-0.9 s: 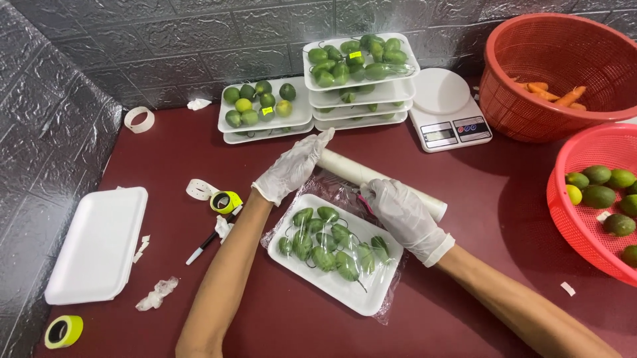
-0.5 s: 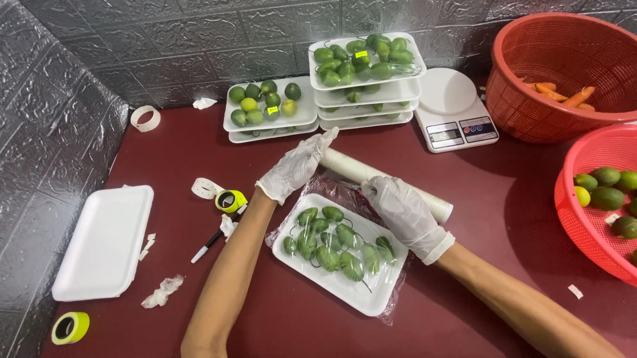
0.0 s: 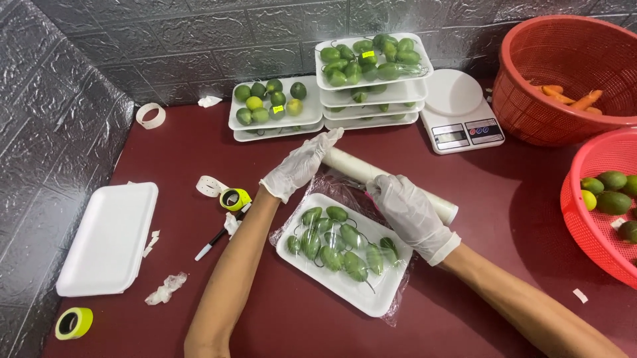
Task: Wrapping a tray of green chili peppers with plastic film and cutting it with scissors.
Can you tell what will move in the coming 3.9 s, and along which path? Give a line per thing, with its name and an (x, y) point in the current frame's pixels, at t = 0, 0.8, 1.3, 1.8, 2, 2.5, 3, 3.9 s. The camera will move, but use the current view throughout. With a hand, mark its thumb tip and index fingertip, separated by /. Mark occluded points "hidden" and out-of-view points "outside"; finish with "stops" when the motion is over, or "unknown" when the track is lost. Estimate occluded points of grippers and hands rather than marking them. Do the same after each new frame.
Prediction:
roll of plastic film: (390, 185) (387, 185) (386, 185) (385, 185) (386, 185) (384, 184) (384, 182) (379, 160)
small pink-handled scissors: (367, 194) (356, 187) (347, 182) (346, 184) (342, 177) (330, 176) (350, 161) (459, 226)
left hand: (336, 133)/(344, 127) (329, 126)/(338, 128) (324, 126)/(341, 129) (331, 123)/(339, 132) (321, 124)/(342, 128) (321, 124)/(342, 129) (321, 125)/(341, 130) (320, 149)/(325, 136)
right hand: (378, 186)/(382, 187) (369, 178)/(373, 184) (358, 172)/(362, 178) (354, 170)/(357, 177) (350, 168)/(356, 175) (343, 164)/(348, 170) (350, 169)/(359, 168) (474, 235)/(467, 228)

